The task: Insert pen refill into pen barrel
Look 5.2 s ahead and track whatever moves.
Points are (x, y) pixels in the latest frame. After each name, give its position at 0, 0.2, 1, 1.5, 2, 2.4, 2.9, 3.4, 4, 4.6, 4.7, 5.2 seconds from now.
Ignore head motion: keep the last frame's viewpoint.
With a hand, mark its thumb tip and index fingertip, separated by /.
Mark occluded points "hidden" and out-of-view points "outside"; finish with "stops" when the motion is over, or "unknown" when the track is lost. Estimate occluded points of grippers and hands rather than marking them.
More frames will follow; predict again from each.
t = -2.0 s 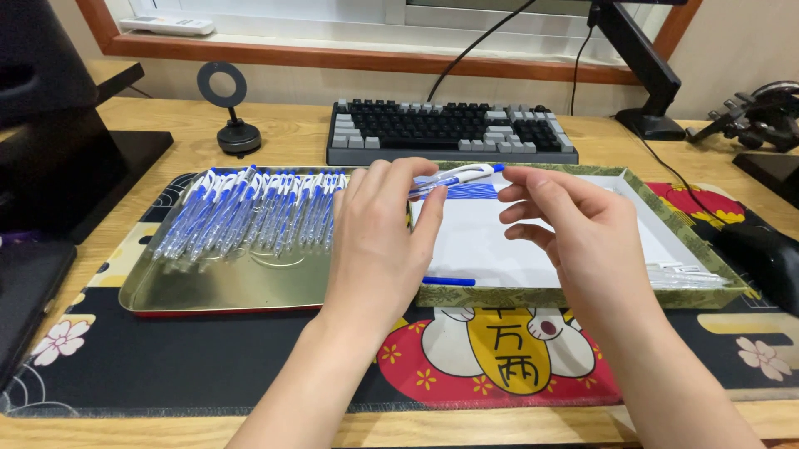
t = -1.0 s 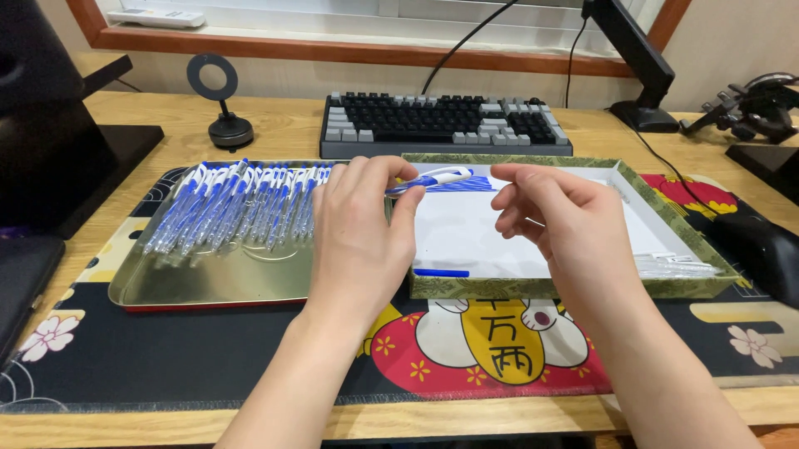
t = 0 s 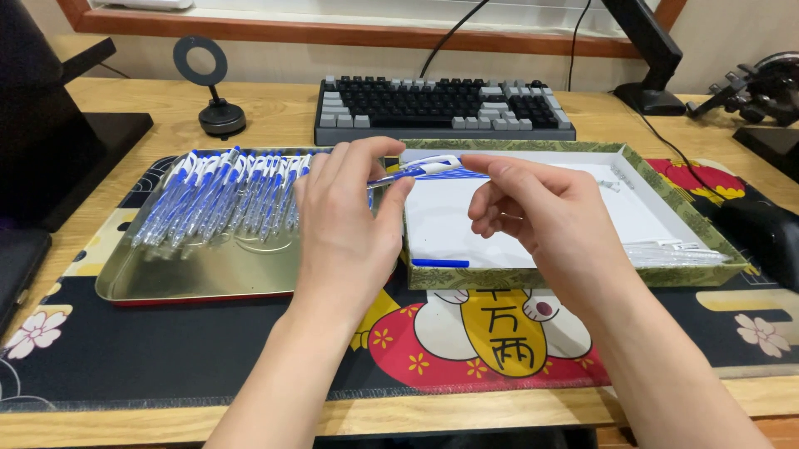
blue and white click pen: (392, 176) (403, 176) (230, 160) (258, 174) hidden hidden hidden hidden hidden hidden hidden hidden
clear pen barrel with white clip: hidden hidden hidden hidden (624, 249) (629, 251) (578, 188) (483, 169) (497, 172) (472, 159) (468, 161) (464, 172)
left hand: (403, 181)/(399, 154) (413, 182)/(409, 171) (232, 162)/(227, 150) (273, 174)/(255, 168) (392, 191)/(396, 200) (429, 227)/(426, 247) (474, 212)/(472, 191) (452, 197)/(448, 189) (467, 204)/(458, 200) (454, 182)/(451, 195) (448, 186)/(449, 188) (447, 188)/(452, 184)
right hand: (496, 166)/(457, 166) (522, 159)/(488, 160) (530, 170)/(494, 168) (536, 168)/(501, 168) (627, 156)/(635, 172) (632, 246)/(621, 250) (577, 183)/(578, 200) (620, 154)/(617, 161) (622, 174)/(609, 176) (608, 145)/(619, 132) (576, 148)/(588, 138) (537, 125)/(529, 121)

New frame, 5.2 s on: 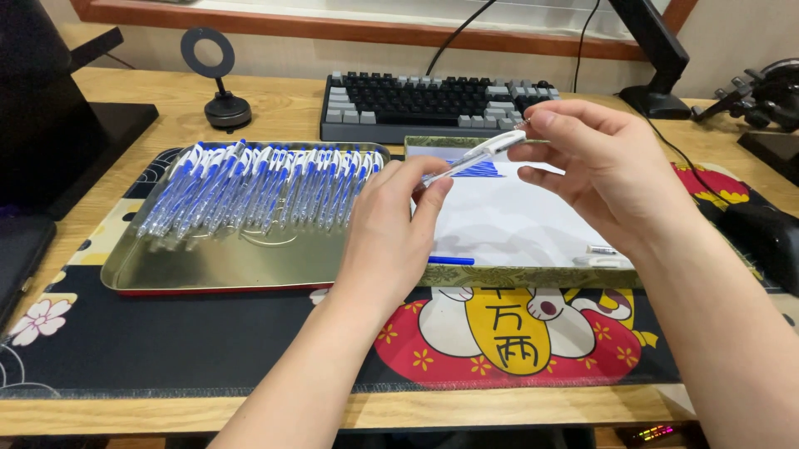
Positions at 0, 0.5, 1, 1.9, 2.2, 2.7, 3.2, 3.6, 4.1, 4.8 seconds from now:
clear pen barrel with white clip: (462, 163) (456, 164) (447, 167) (424, 165) (418, 163) (425, 171) stops
thin blue ink refill: hidden hidden hidden (468, 185) (484, 194) (565, 65) (536, 82) (430, 164) (416, 173) (415, 175)
left hand: (445, 179)/(450, 175) (442, 181)/(448, 174) (442, 182)/(447, 170) (417, 175)/(420, 160) (421, 172)/(418, 161) (425, 182)/(425, 174) (423, 177)/(422, 169) stops
right hand: (534, 119)/(526, 116) (519, 132)/(515, 128) (501, 136)/(491, 134) (486, 191)/(475, 180) (506, 214)/(487, 186) (552, 79)/(551, 74) (529, 86)/(521, 91) (474, 176)/(454, 168) (462, 249)/(455, 250) (454, 253)/(446, 249)

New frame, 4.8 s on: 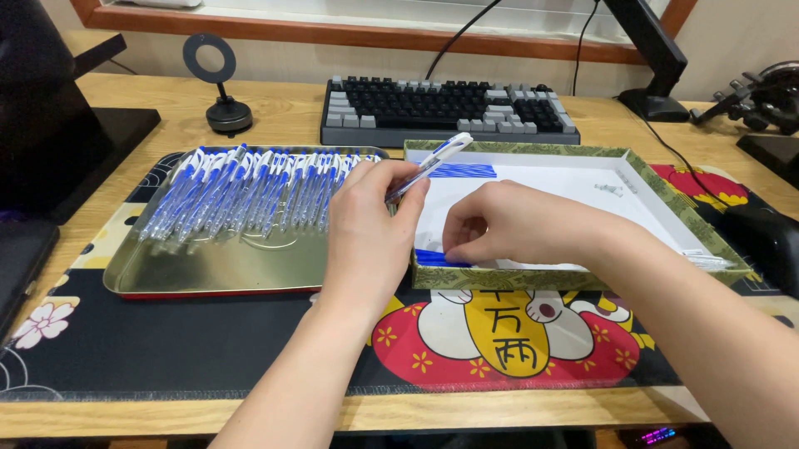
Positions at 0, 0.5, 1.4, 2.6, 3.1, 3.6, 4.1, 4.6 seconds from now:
clear pen barrel with white clip: (418, 173) (418, 174) (424, 183) (428, 184) (427, 185) (430, 183) (434, 182) (438, 189)
blue plastic pen plunger: (443, 258) (470, 215) (498, 129) (482, 150) (480, 163) (488, 166) (487, 168) (495, 175)
left hand: (423, 181)/(418, 172) (422, 184)/(415, 175) (425, 193)/(423, 190) (426, 195)/(424, 187) (424, 198)/(423, 187) (428, 194)/(435, 177) (428, 195)/(434, 175) (440, 199)/(440, 184)
right hand: (453, 257)/(445, 253) (476, 225)/(463, 213) (507, 123)/(498, 109) (494, 144)/(487, 152) (485, 158)/(481, 169) (519, 163)/(498, 177) (519, 163)/(491, 170) (540, 162)/(511, 169)

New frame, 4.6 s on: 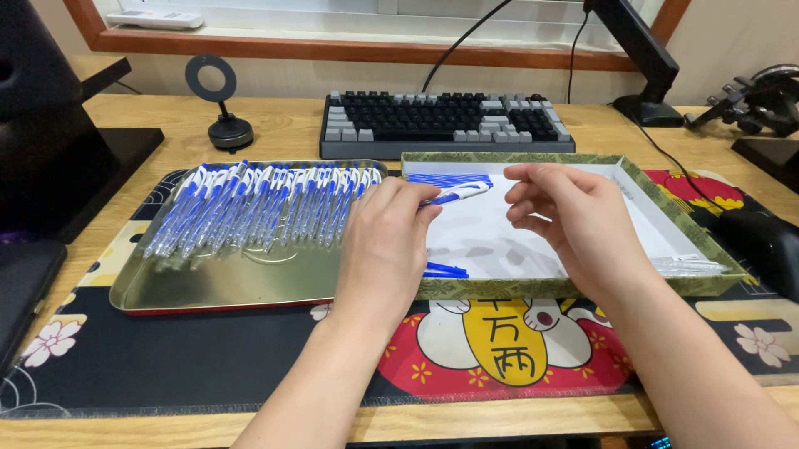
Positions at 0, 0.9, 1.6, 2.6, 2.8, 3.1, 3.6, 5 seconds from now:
clear pen barrel with white clip: (433, 200) (304, 175) hidden hidden hidden hidden hidden hidden
clear pen barrel with white clip: hidden hidden (638, 253) (539, 169) (524, 153) (451, 174) (455, 175) (484, 149)
left hand: (435, 210)/(435, 194) (318, 167)/(299, 164) (355, 170)/(357, 183) (530, 191)/(525, 203) (512, 199)/(517, 206) (443, 197)/(445, 199) (446, 198)/(449, 194) (511, 122)/(533, 157)
right hand: (532, 171)/(505, 179) (584, 158)/(561, 172) (594, 239)/(602, 254) (550, 145)/(539, 142) (551, 152)/(536, 148) (624, 159)/(625, 170) (625, 207)/(610, 192) (534, 163)/(532, 134)

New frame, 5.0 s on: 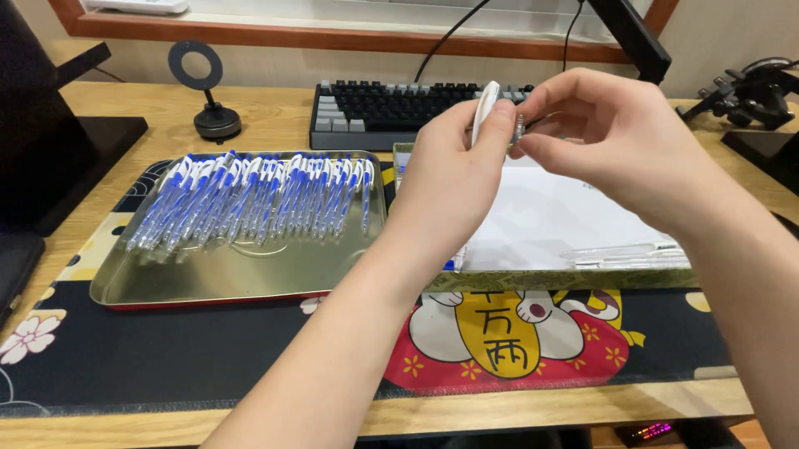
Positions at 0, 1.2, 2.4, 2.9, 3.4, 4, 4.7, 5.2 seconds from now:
clear pen barrel with white clip: (478, 131) (450, 159) (367, 176) (378, 185) (373, 180) (368, 175) (372, 178) (377, 180)
small metal spring: (518, 128) (499, 133) hidden hidden hidden hidden hidden hidden
thin blue ink refill: hidden hidden (458, 190) (493, 153) (479, 104) (374, 170) hidden hidden
blue plastic pen plunger: hidden hidden hidden hidden hidden (432, 250) (436, 216) (462, 146)
left hand: (505, 103)/(526, 139) (493, 151)/(485, 177) (395, 166)/(386, 166) (401, 187)/(390, 172) (404, 173)/(396, 172) (399, 166)/(389, 165) (403, 170)/(393, 162) (404, 175)/(407, 155)
right hand: (526, 145)/(525, 117) (515, 125)/(505, 134) (453, 197)/(452, 183) (491, 154)/(476, 141) (471, 104)/(464, 106) (449, 224)/(447, 233) (451, 224)/(455, 220) (445, 166)/(446, 148)

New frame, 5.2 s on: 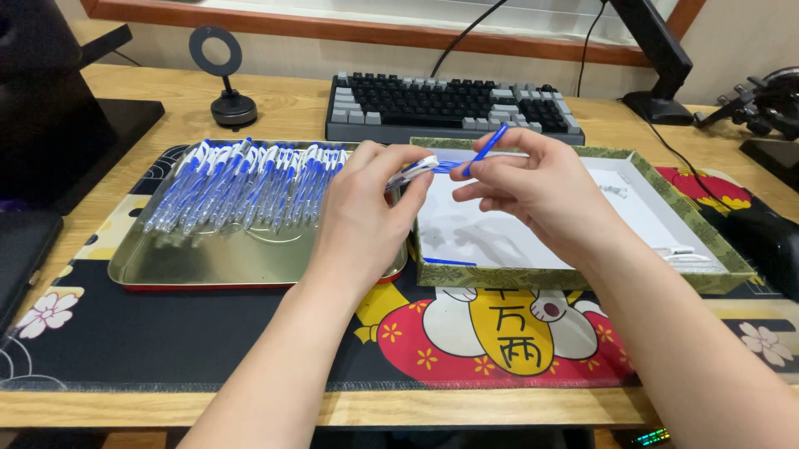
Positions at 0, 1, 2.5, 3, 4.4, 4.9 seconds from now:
clear pen barrel with white clip: (397, 180) (428, 167) (461, 190) (457, 183) (274, 143) (237, 151)
blue plastic pen plunger: (486, 148) (501, 134) (507, 177) hidden (288, 120) hidden
left hand: (425, 175)/(429, 155) (456, 169)/(458, 151) (474, 196)/(477, 180) (476, 191)/(472, 172) (280, 147)/(269, 146) (255, 145)/(249, 148)
right hand: (468, 168)/(468, 149) (481, 147)/(478, 145) (510, 165)/(510, 180) (527, 163)/(499, 182) (626, 137)/(587, 152) (680, 146)/(669, 165)

